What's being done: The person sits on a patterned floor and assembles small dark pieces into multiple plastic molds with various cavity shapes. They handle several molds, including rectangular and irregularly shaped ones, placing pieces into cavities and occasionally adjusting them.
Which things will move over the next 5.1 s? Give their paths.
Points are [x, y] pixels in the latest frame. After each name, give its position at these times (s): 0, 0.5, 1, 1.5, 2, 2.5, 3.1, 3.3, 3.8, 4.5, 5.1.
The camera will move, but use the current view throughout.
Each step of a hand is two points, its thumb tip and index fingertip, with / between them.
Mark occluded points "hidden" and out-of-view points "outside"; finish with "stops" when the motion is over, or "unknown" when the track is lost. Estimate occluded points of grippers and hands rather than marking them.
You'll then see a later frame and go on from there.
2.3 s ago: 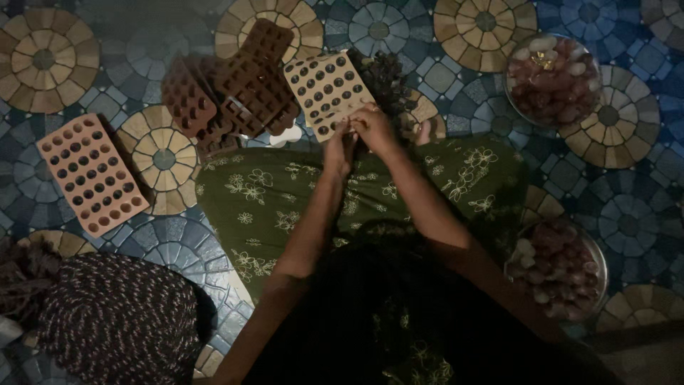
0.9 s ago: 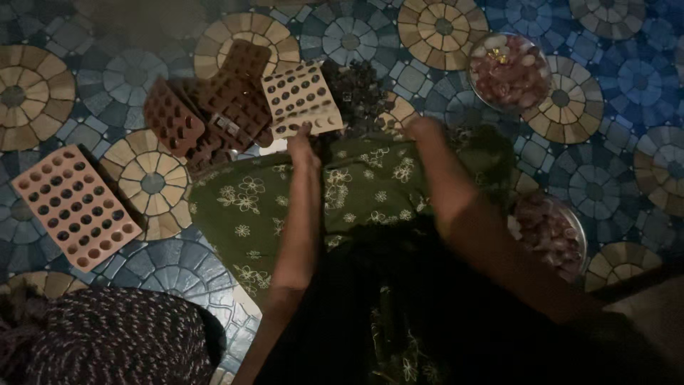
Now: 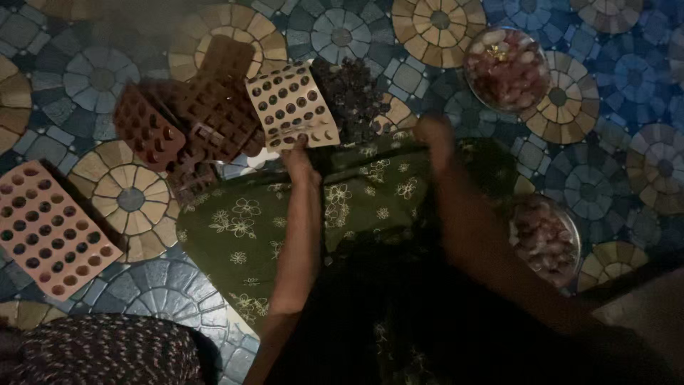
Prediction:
beige mold with round cavities: [292, 105] [299, 106] [297, 105] [296, 108] [294, 110] [294, 112] [290, 117] [290, 118] [290, 117] [285, 111] [255, 103]
left hand: [304, 137]/[291, 138] [311, 139]/[294, 139] [308, 137]/[291, 135] [305, 139]/[289, 136] [306, 139]/[295, 134] [311, 150]/[300, 141] [300, 152]/[305, 148] [302, 154]/[302, 152] [291, 148]/[296, 146] [269, 121]/[277, 119] [244, 103]/[248, 96]
right hand: [425, 133]/[429, 132] [411, 136]/[415, 132] [390, 148]/[395, 142] [369, 116]/[373, 110] [338, 121]/[336, 113] [316, 139]/[310, 127] [308, 135]/[304, 127] [308, 138]/[302, 130] [307, 149]/[297, 141] [352, 94]/[348, 84] [342, 135]/[337, 133]

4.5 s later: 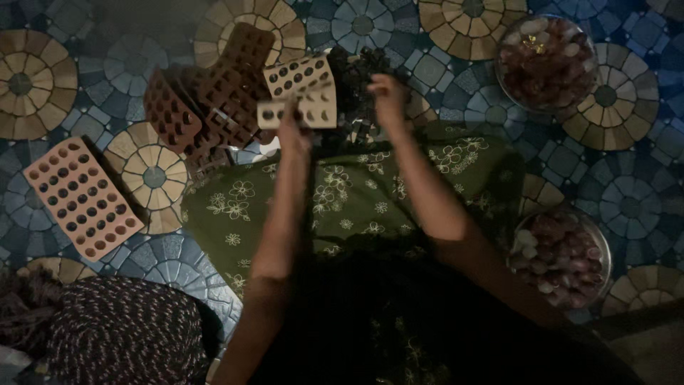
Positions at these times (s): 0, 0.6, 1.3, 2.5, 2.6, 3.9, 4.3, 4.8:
beige mold with round cavities: [300, 93] [268, 84] [281, 102] [275, 101] [274, 102] [261, 106] stops
left hand: [287, 102]/[296, 99] [261, 82]/[267, 74] [291, 138]/[298, 136] [317, 144]/[309, 124] [312, 135]/[302, 118] [355, 164]/[351, 156] [355, 148]/[354, 137] [233, 98]/[231, 97]
right hand: [373, 78]/[370, 67] [362, 120]/[357, 118] [381, 100]/[377, 98] [372, 132]/[359, 121] [366, 132]/[359, 123] [363, 166]/[370, 147] [366, 138]/[369, 129] [361, 140]/[362, 139]

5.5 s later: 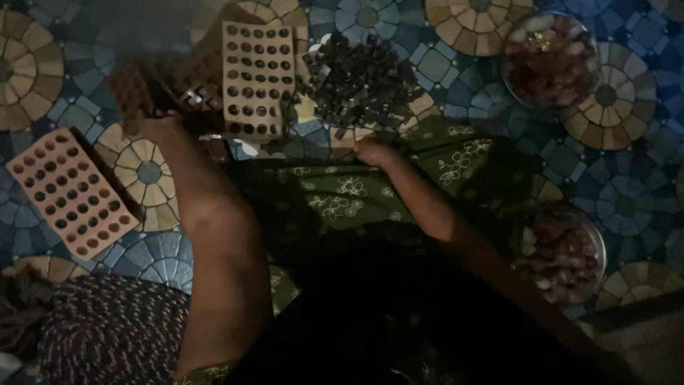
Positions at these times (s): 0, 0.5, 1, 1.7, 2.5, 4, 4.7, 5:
reddish-brown mold with irregular cavities: [133, 94] [120, 43] [336, 144] [353, 159] [355, 135] [348, 117] [347, 112] [337, 103]
small dark piece: hidden hidden hidden hidden [344, 88] [341, 89] [336, 87] [315, 81]
left hand: [132, 112]/[147, 102] [118, 74]/[121, 54] [285, 98]/[296, 80] [318, 106]/[329, 103] [322, 99]/[338, 97] [333, 93]/[339, 86] [338, 93]/[340, 84] [312, 88]/[319, 82]
right hand: [358, 153]/[365, 152] [361, 157]/[351, 156] [369, 101]/[364, 94] [374, 93]/[369, 82] [347, 90]/[346, 81] [349, 85]/[359, 71] [347, 76]/[350, 55] [388, 57]/[384, 42]

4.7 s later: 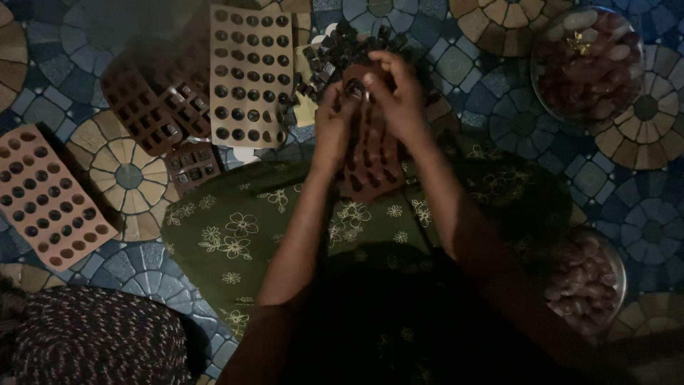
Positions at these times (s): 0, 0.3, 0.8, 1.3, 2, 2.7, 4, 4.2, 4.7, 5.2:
reddish-brown mold with irregular cavities: [369, 134] [357, 121] [273, 80] [311, 97] [331, 105] stops
small dark piece: [354, 89] [330, 81] [304, 79] [278, 77] [303, 85] [310, 87] [302, 92] stops
small dark piece: hidden hidden hidden hidden hidden [336, 82] [322, 86] stops
left hand: [355, 96]/[358, 85] [327, 89]/[334, 80] [255, 82]/[239, 67] [283, 81]/[283, 69] [307, 87]/[313, 76] [313, 90]/[316, 84] [317, 93]/[299, 74] [322, 95]/[316, 73] stops
right hand: [368, 78]/[372, 54] [415, 56]/[411, 37] [384, 107]/[388, 107] [362, 106]/[357, 93] [376, 68]/[377, 61] [341, 81]/[338, 77] [375, 104]/[379, 99] [369, 104]/[376, 98] [373, 112]/[375, 101] [373, 82]/[376, 88]

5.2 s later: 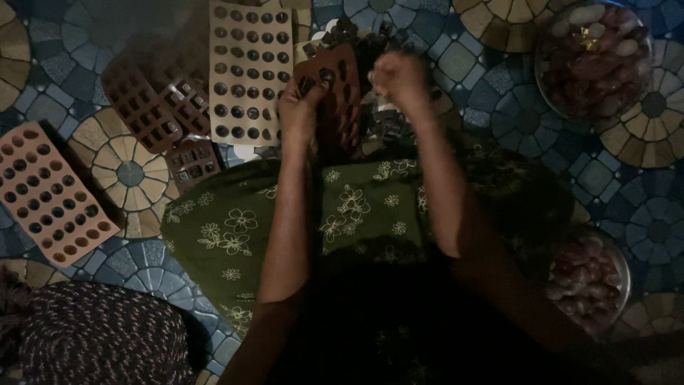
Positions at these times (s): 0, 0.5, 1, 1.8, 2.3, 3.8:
reddish-brown mold with irregular cavities: [329, 99] [334, 102] [338, 103] [340, 85] [342, 86] [349, 91]
small dark piece: [306, 83] [309, 85] [313, 86] [312, 51] [311, 52] [331, 57]
small dark piece: [327, 77] [331, 79] [336, 80] [336, 46] [335, 47] [350, 52]
small dark piece: hidden [352, 69] [356, 73] [357, 42] [357, 40] [365, 48]
left hand: [321, 88]/[315, 67] [327, 90]/[322, 68] [330, 88]/[327, 67] [328, 88]/[327, 71] [327, 85]/[327, 68] [337, 103]/[333, 76]
right hand: [373, 73]/[376, 79] [358, 71]/[357, 62] [355, 74]/[358, 52] [400, 64]/[415, 50] [406, 95]/[406, 97] [349, 81]/[349, 77]

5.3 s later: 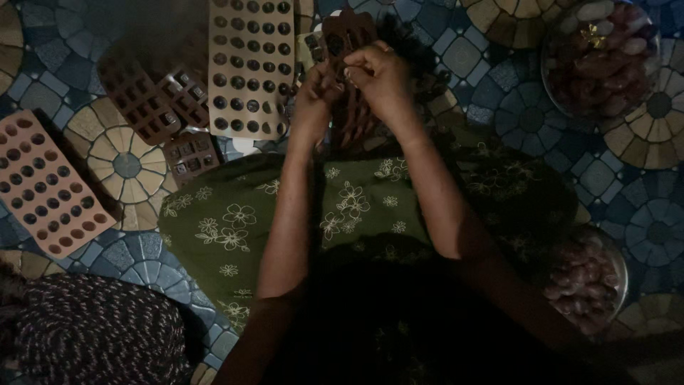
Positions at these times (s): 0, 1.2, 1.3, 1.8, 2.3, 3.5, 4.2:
reddish-brown mold with irregular cavities: [352, 81] [336, 77] [331, 75] [342, 79] [345, 79] [338, 80] [332, 79]
small dark piece: [335, 44] [305, 35] [303, 36] [316, 42] [321, 45] [305, 50] [296, 51]
small dark piece: hidden [329, 30] [327, 32] [339, 38] [345, 43] [330, 43] [319, 42]
left hand: [338, 91]/[337, 68] [323, 70]/[319, 62] [323, 72]/[318, 61] [330, 75]/[332, 59] [333, 77]/[336, 64] [335, 83]/[320, 52] [326, 82]/[319, 63]
right hand: [349, 68]/[350, 60] [395, 86]/[397, 76] [389, 83]/[393, 84] [357, 66]/[354, 48] [356, 67]/[354, 67] [385, 93]/[386, 99] [365, 57]/[369, 42]

